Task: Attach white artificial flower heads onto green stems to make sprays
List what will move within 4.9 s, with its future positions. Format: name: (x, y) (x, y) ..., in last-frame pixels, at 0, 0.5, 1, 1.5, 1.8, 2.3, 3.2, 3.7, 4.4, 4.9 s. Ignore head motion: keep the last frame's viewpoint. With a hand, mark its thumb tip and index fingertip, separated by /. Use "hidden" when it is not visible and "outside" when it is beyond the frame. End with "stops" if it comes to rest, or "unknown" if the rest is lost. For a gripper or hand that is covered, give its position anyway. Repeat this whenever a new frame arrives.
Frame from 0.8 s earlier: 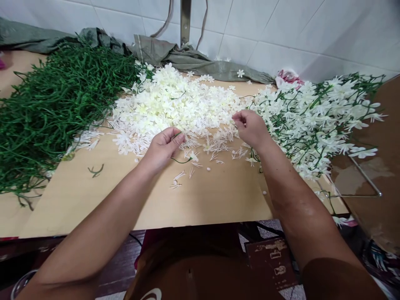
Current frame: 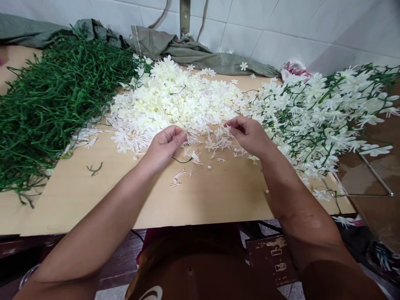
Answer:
curved green stem with a white blossom: (180, 161) (185, 165) (184, 168) (180, 165) (179, 161) (180, 158) (182, 160) (182, 163) stops
small white flower head: hidden hidden hidden hidden (201, 130) (191, 138) (192, 138) (191, 141) (193, 137) (194, 136)
thin white plastic stamen: (225, 125) (198, 144) (199, 144) (199, 140) (199, 138) (199, 134) (199, 138) (199, 139) (200, 140) hidden
left hand: (193, 134)/(184, 141) (202, 145)/(196, 148) (199, 142)/(192, 149) (193, 140)/(191, 148) (192, 139)/(191, 138) (188, 137)/(183, 137) (191, 139)/(186, 138) (195, 135)/(191, 138) (192, 140)/(188, 140) (192, 141)/(188, 141)
right hand: (229, 130)/(225, 129) (202, 146)/(201, 146) (199, 143)/(200, 146) (197, 124)/(197, 127) (197, 125)/(204, 129) (194, 134)/(201, 137) (199, 138)/(196, 144) (193, 142)/(197, 143) (183, 146)/(196, 137) (191, 139)/(199, 150)

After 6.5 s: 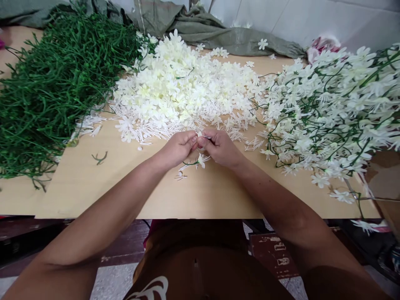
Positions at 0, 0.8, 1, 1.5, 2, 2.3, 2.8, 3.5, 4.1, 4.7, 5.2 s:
curved green stem with a white blossom: (188, 163) (190, 159) (192, 158) (192, 157) (193, 157) (193, 161) (197, 159) (196, 165) hidden hidden hidden
small white flower head: (200, 135) (202, 129) (205, 132) (205, 134) (202, 136) (199, 137) (205, 133) (207, 140) hidden hidden hidden
small white flower head: hidden hidden hidden hidden hidden hidden hidden hidden hidden (219, 123) (203, 125)
thin white plastic stamen: hidden hidden hidden hidden hidden hidden hidden hidden hidden (206, 148) (194, 130)
left hand: (203, 138)/(191, 148) (205, 131)/(196, 144) (204, 134)/(196, 145) (203, 129)/(196, 143) (206, 130)/(192, 145) (205, 133)/(194, 148) (210, 132)/(200, 145) (214, 138)/(196, 151) (213, 143)/(211, 153) (207, 139)/(207, 150) (201, 127)/(195, 127)
right hand: (194, 139)/(199, 151) (199, 135)/(204, 136) (195, 138)/(204, 136) (200, 133)/(208, 136) (197, 137)/(204, 144) (196, 137)/(203, 144) (203, 134)/(210, 141) (199, 141)/(207, 146) outside (222, 115)/(218, 118) (202, 120)/(209, 121)

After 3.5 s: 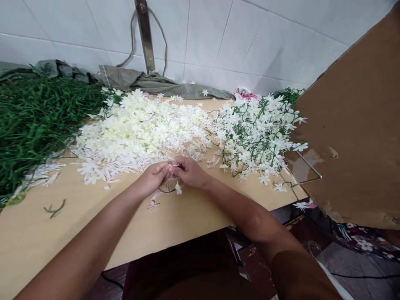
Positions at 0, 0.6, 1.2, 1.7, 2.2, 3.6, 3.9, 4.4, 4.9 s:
small white flower head: hidden hidden (184, 150) (167, 156) (166, 154) (165, 158) (167, 158) (166, 160) (166, 164)
thin white plastic stamen: hidden hidden (173, 174) (160, 161) hidden hidden (163, 162) hidden hidden
left hand: (177, 165)/(165, 178) (178, 169)/(179, 177) (173, 166)/(175, 175) (165, 158)/(161, 158) (157, 158)/(152, 160) (167, 162)/(162, 165) (165, 163)/(163, 159) (168, 161)/(166, 162) (163, 164)/(161, 174)
right hand: (166, 170)/(174, 172) (280, 106)/(299, 88) (185, 144)/(182, 147) (166, 152)/(172, 152) (178, 157)/(173, 158) (169, 157)/(170, 161) (169, 157)/(173, 155) (167, 159)/(173, 156) (161, 171)/(168, 169)

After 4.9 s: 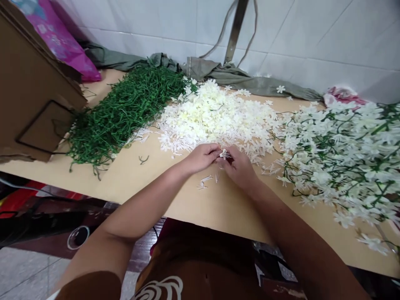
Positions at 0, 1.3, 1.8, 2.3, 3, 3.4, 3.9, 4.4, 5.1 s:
small white flower head: (224, 153) (232, 152) (238, 147) (239, 152) (231, 154) stops
thin white plastic stamen: hidden (236, 149) (244, 146) (245, 151) (240, 154) (238, 156) stops
curved green stem: hidden hidden (226, 155) (222, 158) (217, 174) stops
left hand: (221, 152)/(217, 160) (218, 155)/(220, 159) (221, 147)/(223, 151) (227, 146)/(217, 159) (235, 158)/(217, 169) (235, 157)/(216, 168) (231, 161)/(215, 169) (235, 161)/(218, 169) (235, 158)/(218, 167)
right hand: (217, 158)/(223, 158) (234, 152)/(228, 159) (238, 149)/(236, 156) (239, 153)/(234, 163) (230, 152)/(235, 164) (229, 155)/(238, 166) (228, 159)/(238, 170) (227, 160)/(235, 168) (230, 162)/(228, 158)

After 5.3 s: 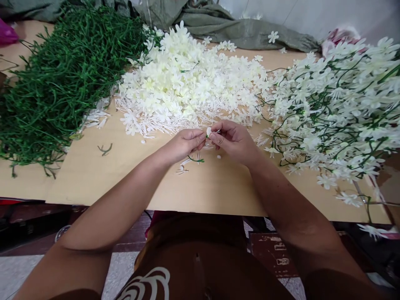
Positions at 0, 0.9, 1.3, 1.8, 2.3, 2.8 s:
small white flower head: (209, 132) (208, 140) (207, 137) (208, 136) (204, 139) (206, 126)
thin white plastic stamen: (217, 132) (213, 140) (213, 138) hidden hidden hidden
curved green stem: (193, 159) (195, 163) (195, 161) (192, 161) (194, 163) (200, 148)
left hand: (216, 136)/(197, 149) (217, 140)/(198, 153) (217, 137)/(199, 150) (217, 139)/(203, 152) (213, 140)/(197, 154) (212, 124)/(204, 136)
right hand: (208, 138)/(210, 136) (203, 150)/(211, 147) (200, 145)/(211, 143) (206, 136)/(210, 147) (201, 143)/(211, 151) (206, 121)/(216, 133)

